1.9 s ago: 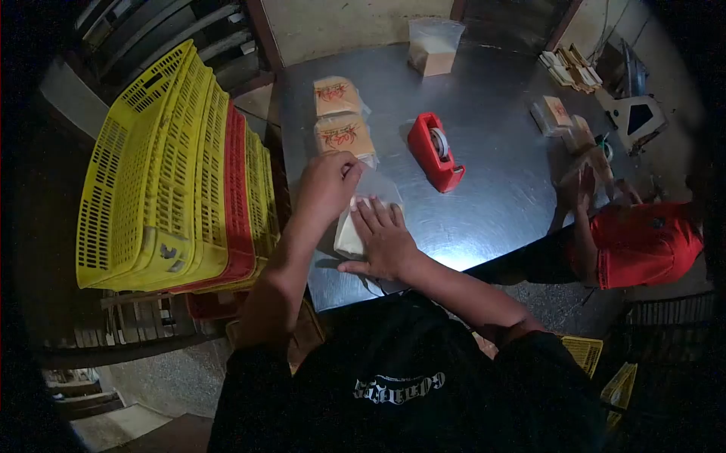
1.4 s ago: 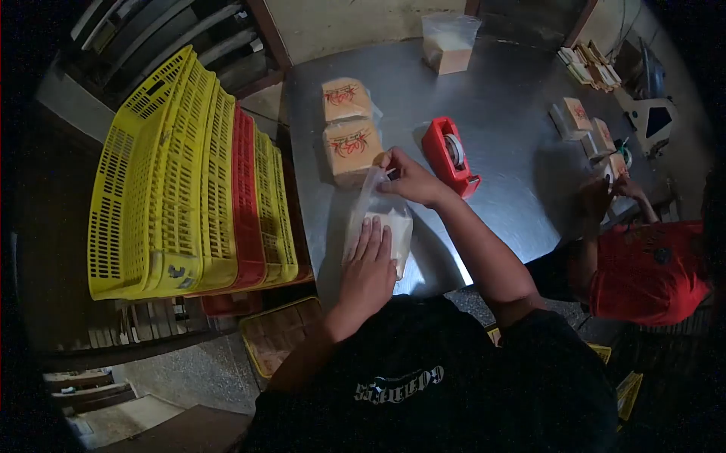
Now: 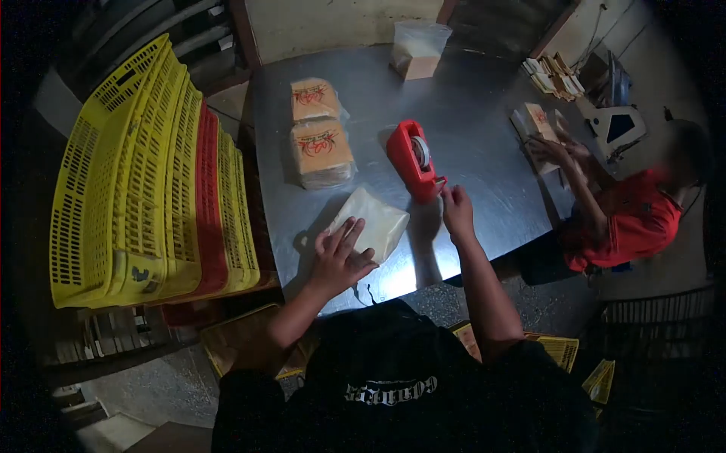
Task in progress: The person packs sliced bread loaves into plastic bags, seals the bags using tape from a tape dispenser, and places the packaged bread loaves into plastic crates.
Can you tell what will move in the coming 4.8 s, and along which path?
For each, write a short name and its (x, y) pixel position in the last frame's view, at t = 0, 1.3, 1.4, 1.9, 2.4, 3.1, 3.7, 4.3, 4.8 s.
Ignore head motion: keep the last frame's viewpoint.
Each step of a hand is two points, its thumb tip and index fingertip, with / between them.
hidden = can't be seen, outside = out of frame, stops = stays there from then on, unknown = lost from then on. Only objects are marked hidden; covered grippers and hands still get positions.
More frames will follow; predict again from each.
bagged sliced bread loaf: (369, 226) (332, 203) (326, 200) stops
bagged sliced bread loaf: (314, 100) (314, 100) (314, 100) (313, 105) (321, 107) (323, 104) (323, 102) (323, 74) (314, 100)
left hand: (375, 264)/(379, 240) (329, 205)/(315, 184) (296, 175)/(280, 164) (290, 91)/(278, 92) (315, 88)/(311, 94) (318, 79)/(311, 91) (324, 77)/(317, 80) (328, 75)/(328, 74) (305, 114)/(293, 113)
right hand: (444, 188)/(442, 191) (354, 207)/(356, 198) (365, 145)/(367, 144) (318, 80)/(318, 81) (335, 82)/(324, 78) (327, 75)/(330, 79) (334, 81)/(340, 91) (353, 82)/(354, 89) (320, 104)/(322, 108)

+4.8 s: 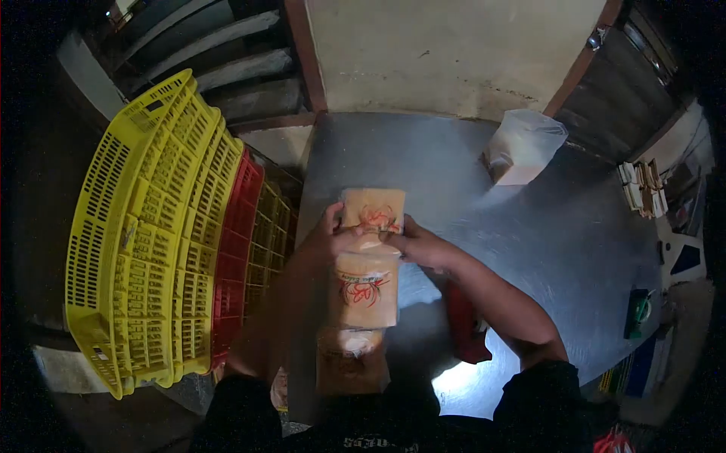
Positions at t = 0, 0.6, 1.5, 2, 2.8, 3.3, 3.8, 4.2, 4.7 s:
bagged sliced bread loaf: (518, 155) (542, 181) (367, 432) (377, 407) (389, 419) (378, 431) (379, 415) (386, 397) (393, 410)
left hand: (358, 229)/(346, 210) (357, 435)/(363, 425) outside/(306, 452) (380, 448)/(395, 439) (400, 422)/(410, 407) (428, 436)/(433, 423) outside (399, 433)/(398, 409) (388, 418)/(390, 394)
right hand: (378, 232)/(382, 221) (617, 138)/(605, 142) outside (406, 442)/(435, 434) (425, 435)/(456, 423) outside/(408, 437) (404, 428)/(422, 408) (419, 371)/(416, 353) (412, 399)/(444, 355)

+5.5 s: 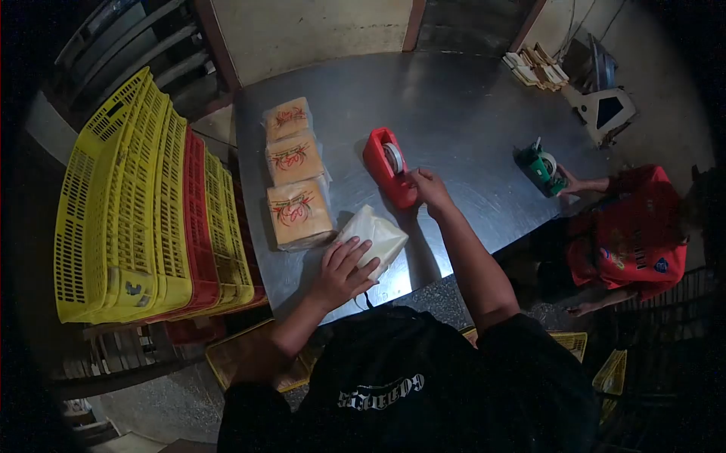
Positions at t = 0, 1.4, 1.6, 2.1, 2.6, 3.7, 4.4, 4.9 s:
bagged sliced bread loaf: (372, 241) (330, 278) (305, 247) stops
bagged sliced bread loaf: hidden hidden hidden hidden (496, 138) (540, 96) (172, 430) (226, 405)
yellow plastic crate of bread: (557, 368) (557, 368) (557, 368) (557, 368) (459, 195) (535, 169) (252, 342) (284, 368)
left hand: (372, 282)/(374, 260) (320, 297)/(310, 284) (281, 258)/(284, 251) (307, 322)/(314, 286) (455, 297)/(447, 271) (451, 285)/(458, 273) (330, 450)/(317, 436) (329, 423)/(332, 419)
right hand: (409, 173)/(404, 178) (345, 291)/(349, 263) (316, 261)/(329, 240) (395, 351)/(393, 337) (584, 238)/(584, 228) (668, 200)/(677, 197) (429, 448)/(452, 449) (316, 357)/(314, 348)

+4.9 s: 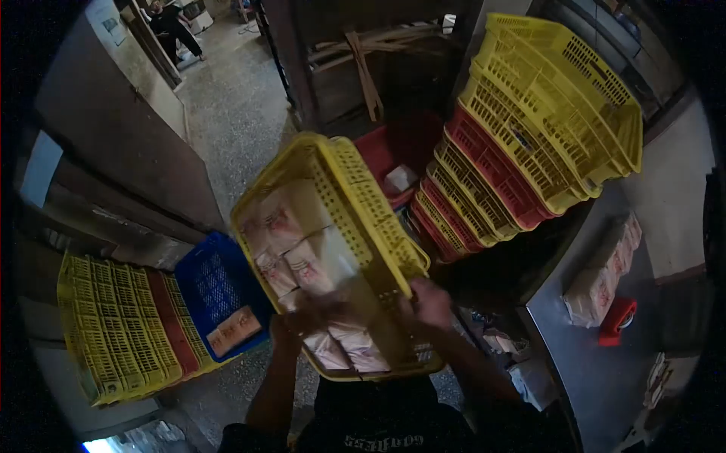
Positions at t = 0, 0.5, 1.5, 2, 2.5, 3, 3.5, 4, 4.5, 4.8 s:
bagged sliced bread loaf: (618, 251) (618, 251) (618, 251) (618, 251) (618, 251) (618, 251) (618, 251) (621, 240) (643, 324) (459, 339)
bagged sliced bread loaf: (292, 215) (320, 217) (350, 220) (334, 211) (338, 218) (534, 334) (589, 326) stops
yellow plastic crate of bread: (331, 260) (353, 260) (360, 245) (344, 244) stops
left hand: (293, 316)/(296, 318) (317, 316)/(320, 315) (335, 282)/(335, 284) (325, 337)/(322, 340) (313, 358)/(306, 356) (409, 293)/(417, 289) (631, 258)/(630, 220) (616, 250)/(622, 207) (649, 294)/(630, 234) (434, 387)/(452, 348)
right hand: (403, 298)/(411, 295) (393, 248)/(401, 247) (407, 230)/(408, 222) (320, 220)/(326, 197) (334, 226)/(341, 188) (528, 363)/(588, 334) (604, 338)/(628, 336) (628, 344)/(640, 345) (648, 330)/(629, 310) (492, 360)/(495, 312)

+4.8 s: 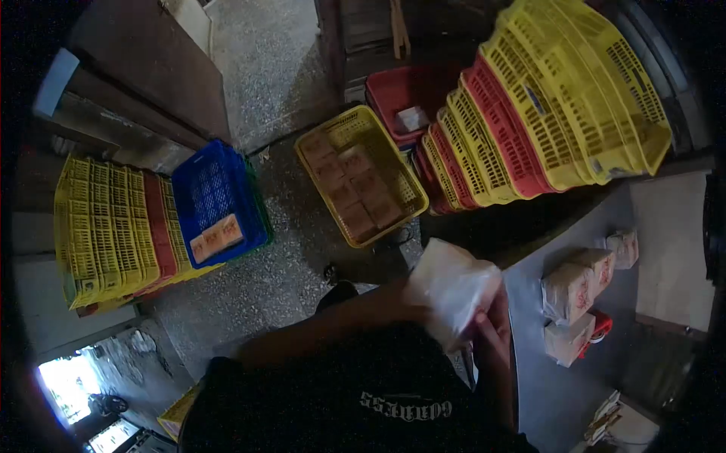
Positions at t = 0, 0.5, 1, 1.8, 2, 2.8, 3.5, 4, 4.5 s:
bagged sliced bread loaf: (454, 289) (357, 159) (339, 132) (340, 138) stops
left hand: (418, 329)/(444, 298) (313, 248)/(302, 239) (343, 385)/(341, 388) (325, 370)/(321, 369) (296, 359)/(293, 353) (296, 186)/(298, 172) (263, 214)/(258, 203) (249, 263)/(246, 260) (236, 223)/(236, 219)
right hand: (480, 319)/(493, 276) (358, 158)/(381, 125) (331, 136)/(344, 109) (375, 199)/(385, 199) (390, 194)/(403, 184) (299, 357)/(294, 355) (423, 262)/(425, 266) (365, 193)/(377, 199) (373, 217)/(386, 223)

